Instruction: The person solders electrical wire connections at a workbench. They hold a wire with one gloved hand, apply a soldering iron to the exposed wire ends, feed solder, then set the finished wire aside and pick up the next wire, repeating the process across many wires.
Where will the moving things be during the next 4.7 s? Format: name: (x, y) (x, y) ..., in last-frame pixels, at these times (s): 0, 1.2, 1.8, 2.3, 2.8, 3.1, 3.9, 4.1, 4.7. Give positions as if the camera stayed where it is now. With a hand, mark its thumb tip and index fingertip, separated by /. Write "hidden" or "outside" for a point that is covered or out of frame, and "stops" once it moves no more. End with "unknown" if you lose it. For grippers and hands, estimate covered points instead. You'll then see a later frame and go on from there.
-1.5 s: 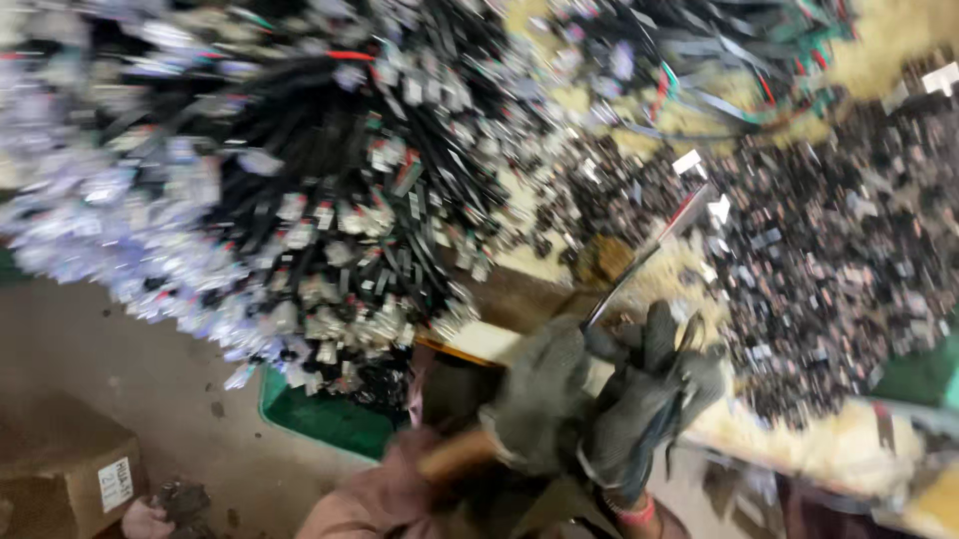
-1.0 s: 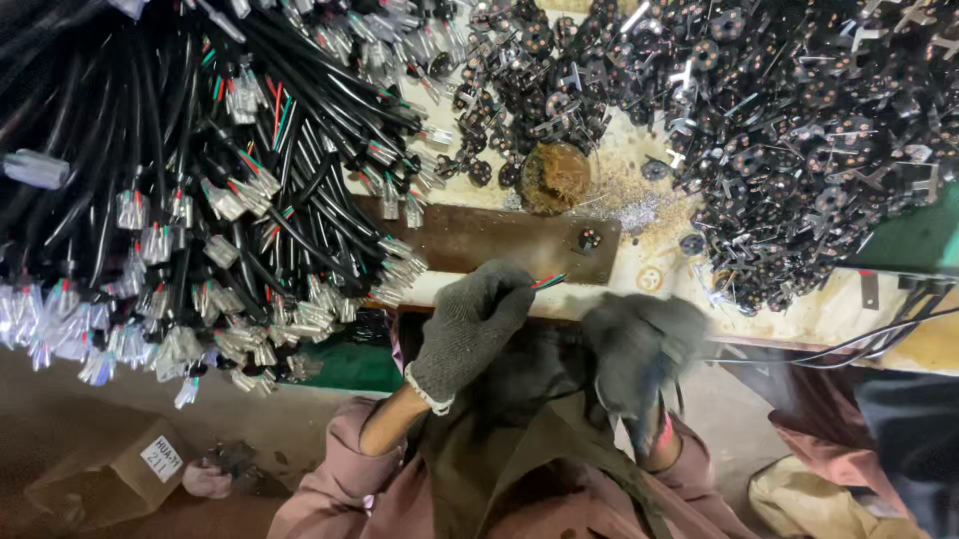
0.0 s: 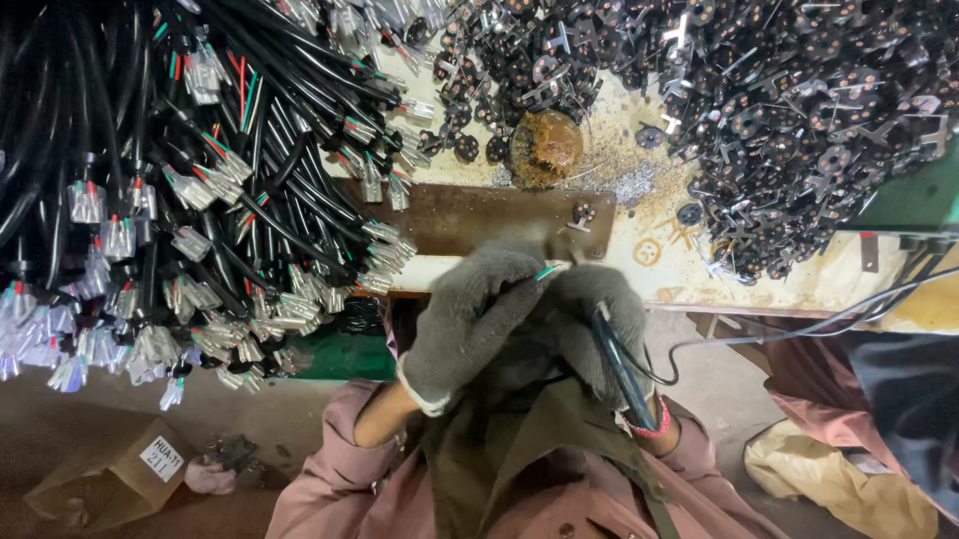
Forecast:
soldering iron with blue handle: (608, 338) (649, 300) (624, 283) (616, 333) (604, 325) (609, 320) (609, 322) (606, 322) (598, 316)
black cable with red and green wires: (533, 279) (523, 271) (505, 227) (534, 236) stops
round black contact disc: (583, 214) (583, 214) (575, 222) (548, 235) (548, 235) (551, 236) (550, 239) (549, 237) (547, 231)
left hand: (533, 292)/(534, 271) (545, 268)/(538, 252) (513, 227)/(507, 216) (532, 254)/(528, 247) (536, 255)/(532, 239) (540, 258)/(542, 237) (540, 263)/(542, 234) (537, 255)/(538, 240) (540, 261)/(539, 243)
right hand: (557, 297)/(577, 281) (598, 262)/(649, 248) (581, 243)/(606, 225) (597, 306)/(605, 287) (570, 302)/(582, 281) (573, 299)/(588, 277) (576, 302)/(589, 279) (573, 303)/(587, 280) (569, 301)/(581, 275)

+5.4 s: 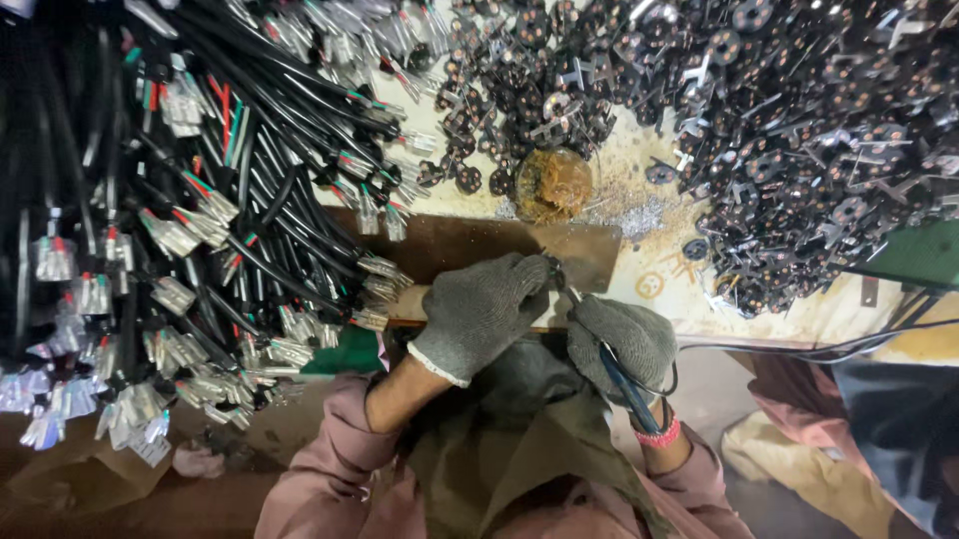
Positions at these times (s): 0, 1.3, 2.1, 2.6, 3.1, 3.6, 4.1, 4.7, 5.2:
soldering iron with blue handle: (605, 353) (707, 415) (612, 311) (607, 347) (625, 346) (625, 348) (615, 350) (630, 328) (631, 359)
black cable with red and green wires: (542, 269) (544, 286) (529, 292) (520, 296) (532, 301) (544, 307) (534, 311) (527, 297) (507, 284)
round black contact disc: (551, 266) (553, 282) (545, 271) (539, 263) (545, 272) (550, 282) (520, 276) (524, 263) (517, 261)
left hand: (540, 292)/(539, 277) (543, 289)/(532, 293) (561, 299)/(546, 282) (532, 308)/(523, 287) (533, 319)/(531, 312) (537, 325)/(539, 317) (534, 324)/(534, 313) (531, 312)/(527, 297) (522, 305)/(518, 302)
right hand: (571, 334)/(588, 312) (637, 335)/(651, 317) (577, 290)/(608, 268) (552, 318)/(588, 289) (564, 319)/(619, 297) (563, 336)/(601, 306) (563, 323)/(612, 304) (576, 285)/(576, 277) (579, 313)/(602, 308)

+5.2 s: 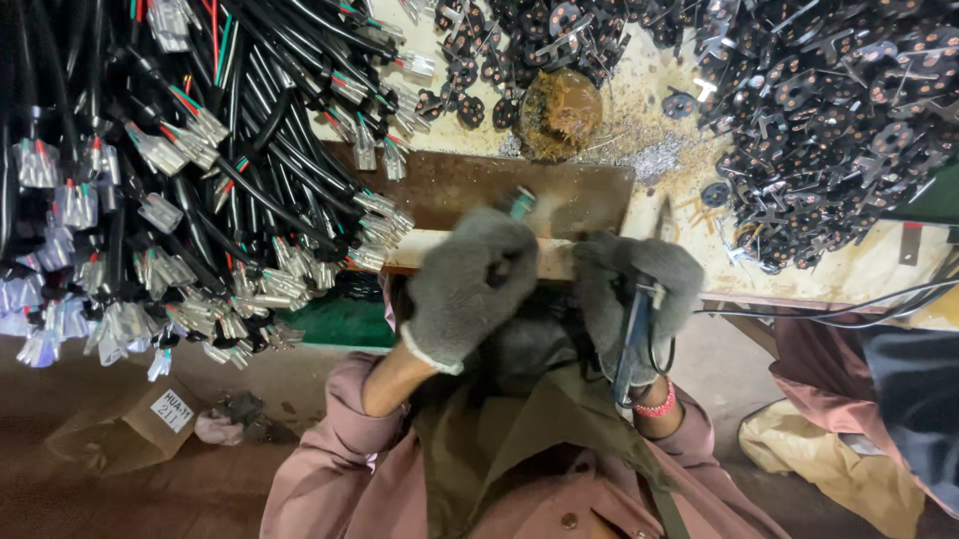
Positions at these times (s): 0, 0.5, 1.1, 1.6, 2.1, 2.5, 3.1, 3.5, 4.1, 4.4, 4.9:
soldering iron with blue handle: (641, 307) (650, 283) (609, 287) (609, 291) (614, 280) (616, 281) (616, 280) (622, 314) (615, 310) stops
black cable with red and green wires: (511, 225) (512, 90) (548, 257) (551, 236) (555, 229) (552, 230) (554, 226) (554, 224) hidden hidden hidden
round black contact disc: (521, 201) (512, 56) (555, 232) (554, 223) (563, 216) (563, 218) (566, 215) (559, 220) hidden hidden hidden
left hand: (526, 248)/(522, 244) (529, 109)/(525, 100) (536, 264)/(535, 248) (542, 247)/(542, 228) (549, 239)/(541, 226) (548, 237)/(540, 229) (551, 234)/(541, 222) (550, 231)/(538, 224) (550, 247)/(547, 221) (550, 248)/(549, 218) (553, 238)/(550, 219)
right hand: (587, 259)/(611, 252) (603, 234)/(621, 234) (574, 250)/(582, 230) (566, 260)/(578, 237) (567, 242)/(573, 211) (561, 245)/(586, 220) (563, 247)/(581, 217) (599, 281)/(613, 264) (575, 292)/(593, 267) (577, 296)/(595, 269) (573, 304)/(593, 273)

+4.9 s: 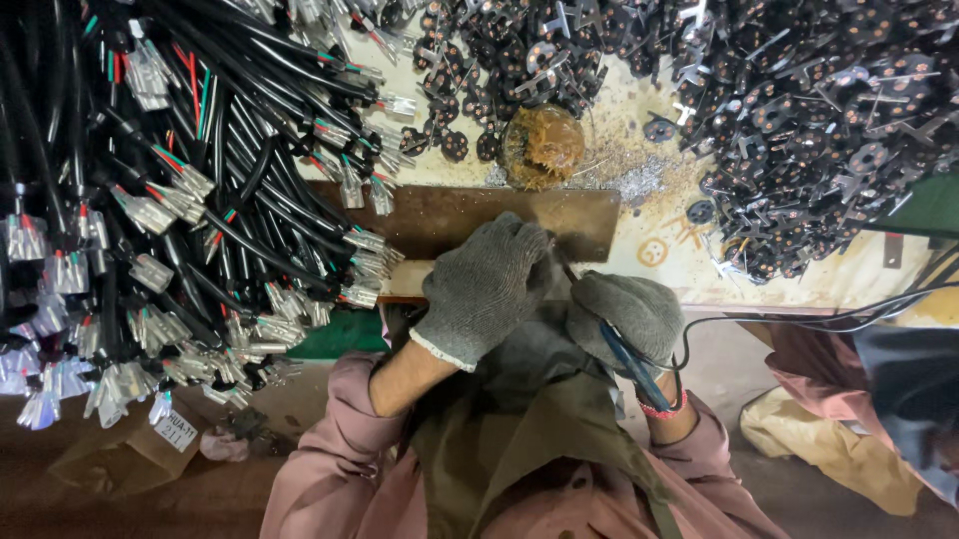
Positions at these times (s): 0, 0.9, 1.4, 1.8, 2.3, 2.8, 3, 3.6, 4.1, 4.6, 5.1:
soldering iron with blue handle: (608, 329) (613, 320) (612, 325) (610, 327) (710, 298) (648, 329) (623, 295) (574, 310) (674, 319) (669, 289) (670, 278)
black cable with red and green wires: hidden hidden hidden hidden (502, 247) (498, 243) (501, 242) (498, 241) (513, 270) (527, 300) outside
round black contact disc: hidden hidden (553, 245) (534, 243) (509, 239) (508, 235) (511, 234) (508, 233) (555, 250) hidden hidden
left hand: (544, 260)/(540, 242) (550, 262)/(538, 246) (550, 268)/(540, 245) (552, 267)/(539, 243) (497, 251)/(495, 241) (503, 249)/(503, 238) (496, 250)/(496, 240) (496, 237)/(487, 242) (545, 259)/(537, 258) (505, 321)/(503, 284) (399, 192)/(389, 170)
right hand: (567, 323)/(585, 292) (571, 316)/(589, 286) (575, 314)/(590, 286) (586, 306)/(597, 283) (699, 249)/(721, 232) (607, 273)/(624, 265) (569, 242)/(626, 219) (572, 259)/(572, 220) (617, 285)/(622, 271) (622, 243)/(645, 219) (638, 234)/(660, 217)

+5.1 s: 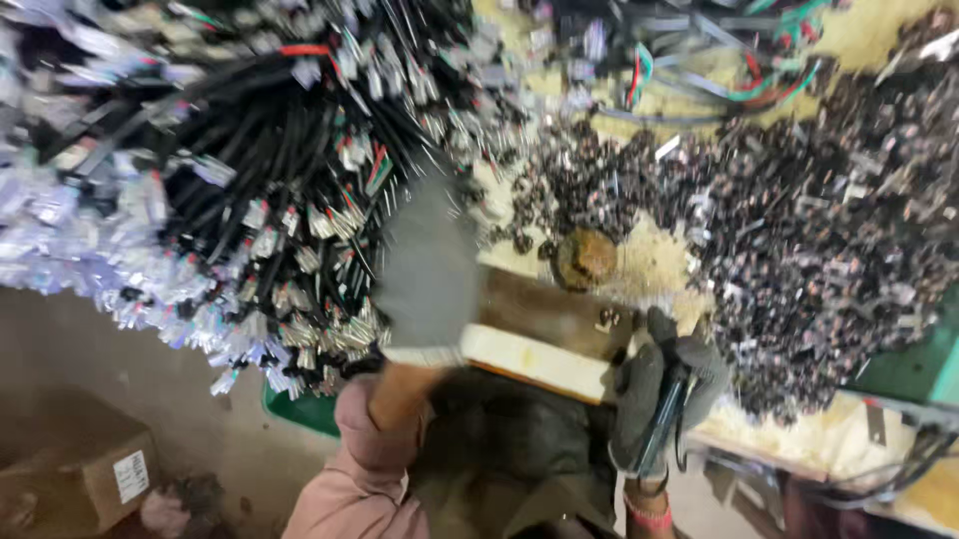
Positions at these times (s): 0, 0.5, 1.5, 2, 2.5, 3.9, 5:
soldering iron with blue handle: (673, 397) (654, 420) (704, 510) (637, 431) (639, 423) (638, 393) (609, 432)
round black contact disc: (607, 317) (607, 317) (607, 317) (607, 317) (607, 317) (598, 325) (571, 330)
black cable with red and green wires: hidden (397, 225) (540, 353) (551, 360) (560, 377) (530, 291) (560, 339)
left hand: (470, 279)/(467, 262) (569, 397)/(578, 353) (542, 363)/(538, 363) (550, 364)/(555, 352) (552, 384)/(554, 378) (548, 284)/(539, 282) (554, 350)/(551, 339)
right hand: (650, 353)/(670, 344) (601, 376)/(606, 367) (618, 395)/(647, 373) (580, 385)/(629, 380) (574, 401)/(625, 371) (596, 355)/(633, 353) (576, 403)/(601, 385)

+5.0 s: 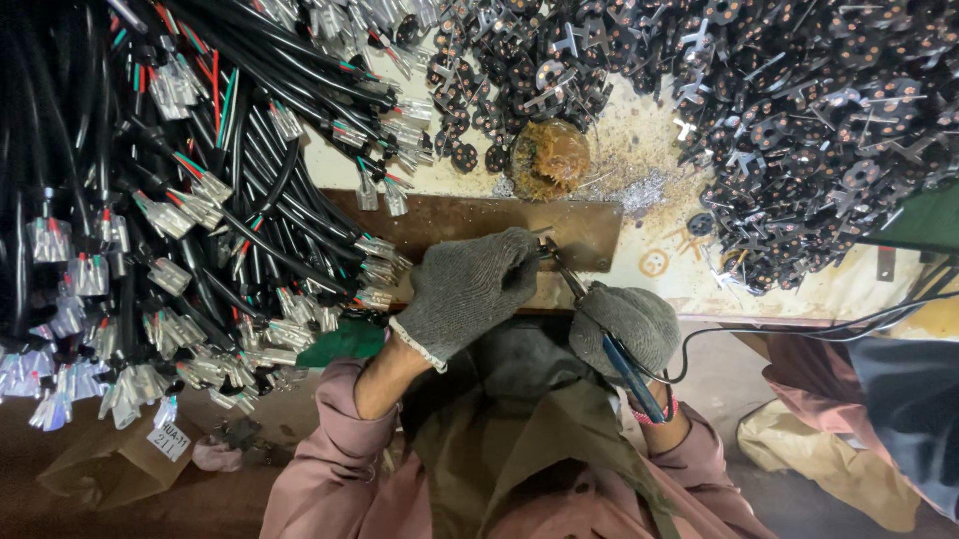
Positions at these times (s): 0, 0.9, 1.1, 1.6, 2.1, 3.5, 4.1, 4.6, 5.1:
soldering iron with blue handle: (605, 337) (600, 338) (603, 337) (605, 337) (606, 335) (648, 326) (661, 328) (621, 281) (629, 318)
black cable with red and green wires: (533, 250) (538, 249) (540, 250) (539, 249) (539, 249) (537, 250) (548, 259) (540, 269) (533, 278)
left hand: (529, 265)/(523, 253) (543, 269)/(538, 253) (542, 268)/(539, 256) (541, 270)/(543, 250) (541, 271)/(540, 255) (540, 269)/(537, 256) (551, 271)/(543, 265) (559, 271)/(542, 254) (534, 289)/(528, 257)
right hand: (565, 312)/(589, 290) (562, 321)/(582, 299) (564, 320)/(579, 293) (571, 312)/(584, 293) (571, 314)/(588, 293) (620, 302)/(629, 291) (669, 323)/(653, 319) (577, 266)/(607, 240) (566, 289)/(574, 274)

